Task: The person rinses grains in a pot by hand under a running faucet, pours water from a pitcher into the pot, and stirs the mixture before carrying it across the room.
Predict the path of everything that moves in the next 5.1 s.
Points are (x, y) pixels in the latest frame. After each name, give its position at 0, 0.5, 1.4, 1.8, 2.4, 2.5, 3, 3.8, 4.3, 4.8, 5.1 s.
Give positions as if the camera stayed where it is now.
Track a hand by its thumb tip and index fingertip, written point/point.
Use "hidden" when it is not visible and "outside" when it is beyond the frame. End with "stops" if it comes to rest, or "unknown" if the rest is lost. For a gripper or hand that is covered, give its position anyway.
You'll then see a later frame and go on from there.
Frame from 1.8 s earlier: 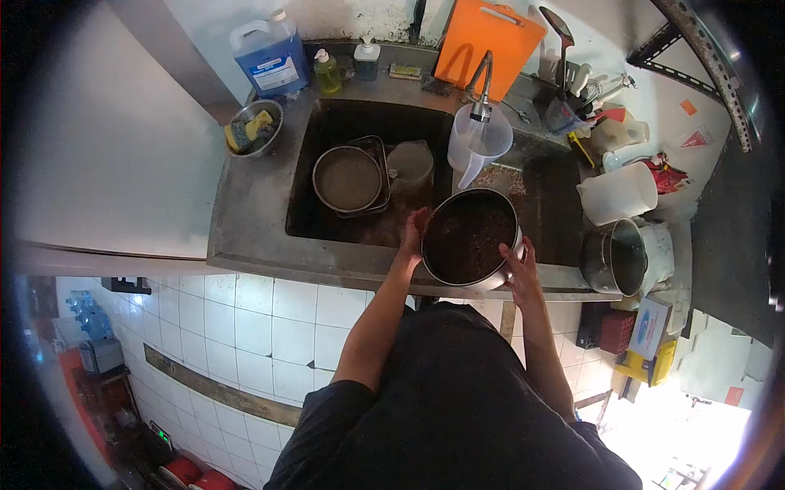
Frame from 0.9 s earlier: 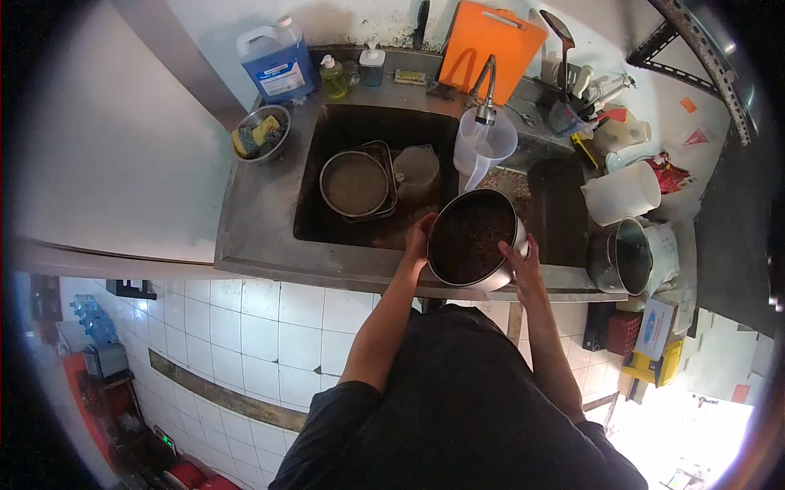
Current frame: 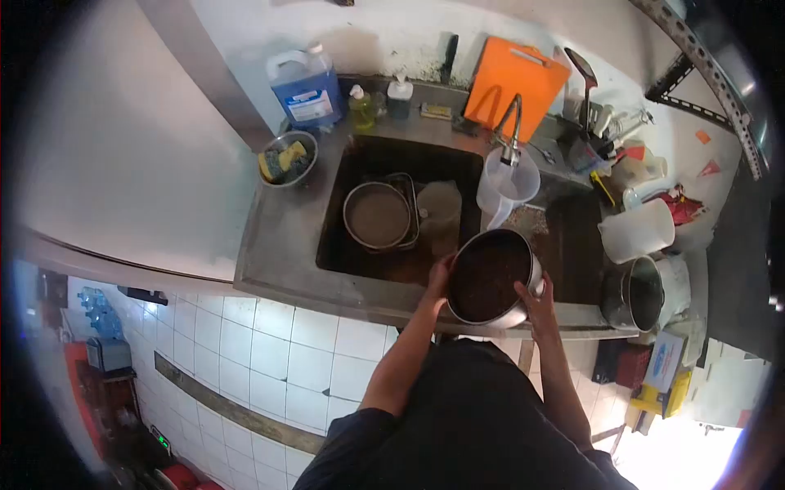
right hand: (517, 283)/(541, 269) (516, 284)/(542, 273) (507, 281)/(541, 273) (513, 284)/(540, 276) (511, 285)/(542, 274) (510, 285)/(542, 274) (506, 284)/(542, 270) stops

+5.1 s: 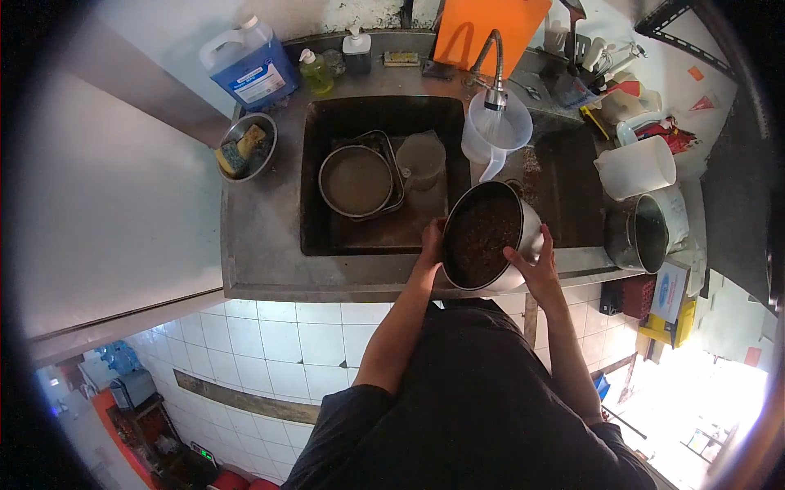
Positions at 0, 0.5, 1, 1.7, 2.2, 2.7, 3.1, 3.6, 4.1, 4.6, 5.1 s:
metal pot of grains: (489, 236) (506, 246) (512, 247) (532, 234) (504, 241) (515, 241) (506, 236) (511, 242) (512, 245) (505, 238) (500, 231)
left hand: (437, 215)/(453, 216) (455, 207)/(466, 205) (518, 206)/(522, 197) (512, 237)/(520, 229) (501, 257)/(508, 240) (499, 255)/(498, 252) (506, 278)/(511, 267) (511, 284)/(519, 272) (514, 285)/(517, 273) (510, 278)/(512, 263) (511, 270)/(508, 254)
right hand: (506, 250)/(548, 225) (535, 269)/(546, 248) (534, 277)/(538, 254) (539, 267)/(551, 247) (533, 261)/(535, 249) (552, 267)/(557, 268) (549, 217)/(553, 218) (489, 89)/(474, 74) (481, 88)/(480, 76) (492, 81)/(494, 79) (504, 141)/(503, 143)

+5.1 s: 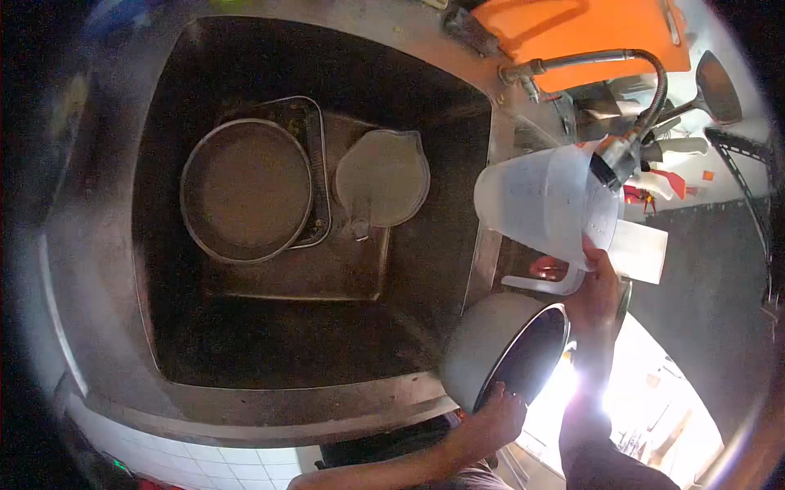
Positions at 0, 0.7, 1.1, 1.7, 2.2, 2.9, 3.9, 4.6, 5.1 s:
metal pot of grains: (507, 352) (505, 352) (505, 353) (506, 352) (507, 351) (507, 352) (514, 359) (509, 360) (482, 400)
clear plastic measuring pitcher: (551, 202) (571, 218) (573, 246) (569, 257) (583, 236) (571, 268) (645, 260) (646, 391) (55, 299)
left hand: (523, 420)/(521, 398) (505, 413)/(504, 405) (508, 419)/(513, 397) (509, 417)/(517, 392) (512, 415)/(520, 389) (508, 414)/(516, 390) (505, 408)/(517, 391) (506, 402)/(506, 401) (503, 416)/(512, 398)
right hand: (586, 244)/(565, 228) (618, 240)/(607, 221) (612, 258)/(605, 243) (605, 275)/(601, 261) (617, 269)/(615, 250) (608, 278)/(601, 269) (671, 293)/(673, 274) (743, 351)/(748, 279) unknown

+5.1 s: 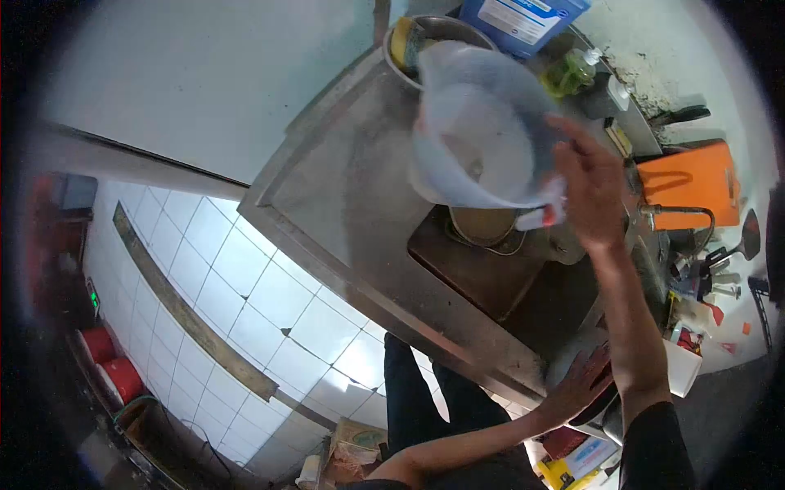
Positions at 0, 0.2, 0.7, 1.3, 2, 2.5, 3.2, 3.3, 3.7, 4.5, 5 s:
metal pot of grains: (581, 380) (578, 384) (605, 374) (626, 311) (635, 307) (612, 297) stops
clear plastic measuring pitcher: (485, 132) (404, 132) (385, 140) stops
left hand: (594, 389)/(608, 368) (594, 377)/(599, 356) (592, 370)/(596, 345) (621, 282)/(623, 265) (636, 276)/(638, 255) (616, 292)/(615, 270) (620, 293)/(634, 277) (613, 288)/(629, 276) (601, 293)/(612, 279) (629, 302)/(633, 283) (612, 294)/(624, 278)
right hand: (561, 144)/(549, 123) (482, 129)/(472, 107) (660, 298)/(652, 292) (647, 244)/(649, 232) (610, 322)/(606, 305) (620, 299)/(619, 285) (628, 306)/(641, 293) (619, 298)/(632, 285) (624, 310)/(641, 294) (621, 306)/(623, 294) (627, 312)/(638, 298)

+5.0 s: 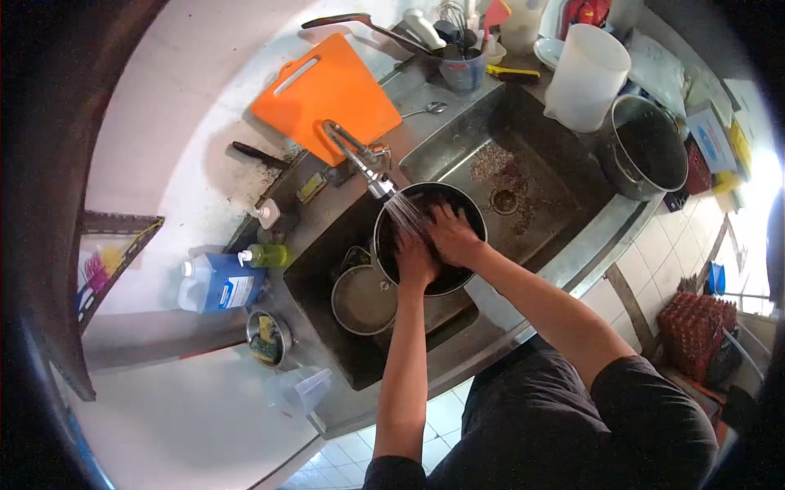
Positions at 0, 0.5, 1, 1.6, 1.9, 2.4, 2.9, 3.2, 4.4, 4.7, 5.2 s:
left hand: (426, 242)/(415, 223) (431, 248)/(426, 232) (436, 246)/(423, 229) (430, 256)/(422, 233) (433, 239)/(425, 222) (432, 243)/(420, 225) (435, 256)/(424, 231) (437, 243)/(422, 223) (436, 251)/(419, 234) (445, 243)/(430, 221) (422, 234)/(424, 227)
right hand: (439, 237)/(429, 216) (444, 246)/(435, 223) (441, 242)/(432, 221) (445, 256)/(435, 231) (434, 236)/(430, 214) (444, 239)/(437, 216) (453, 247)/(437, 225) (443, 241)/(430, 221) (445, 246)/(430, 219) (435, 246)/(421, 220) (426, 248)/(421, 230)

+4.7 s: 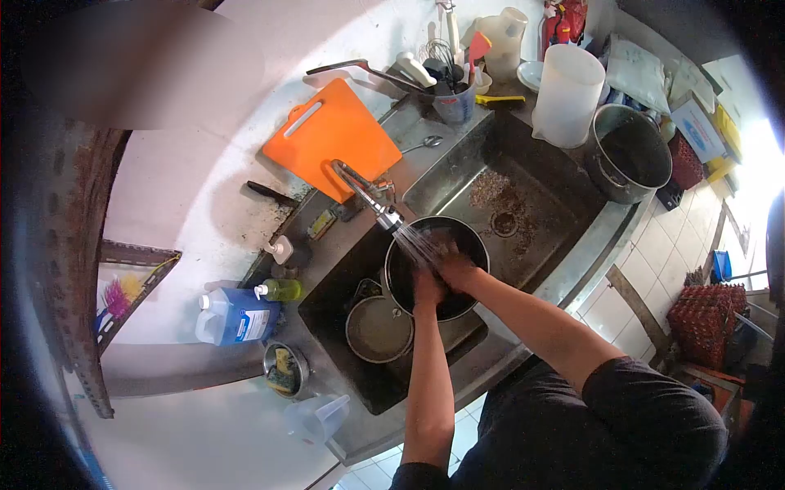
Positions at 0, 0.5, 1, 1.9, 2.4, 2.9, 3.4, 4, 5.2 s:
left hand: (451, 267)/(436, 247) (429, 259)/(430, 253) (412, 253)/(425, 245) (410, 251)/(423, 245) (439, 258)/(434, 246) (414, 248)/(432, 250) (404, 259)/(414, 252) (407, 244)/(416, 237) (405, 258)/(421, 254)
right hand: (442, 270)/(426, 247) (434, 272)/(427, 256) (421, 253)/(416, 256) (415, 247)/(410, 252) (439, 263)/(441, 244) (426, 262)/(431, 265) (419, 267)/(411, 256) (430, 285)/(420, 262) (427, 254)/(420, 252)

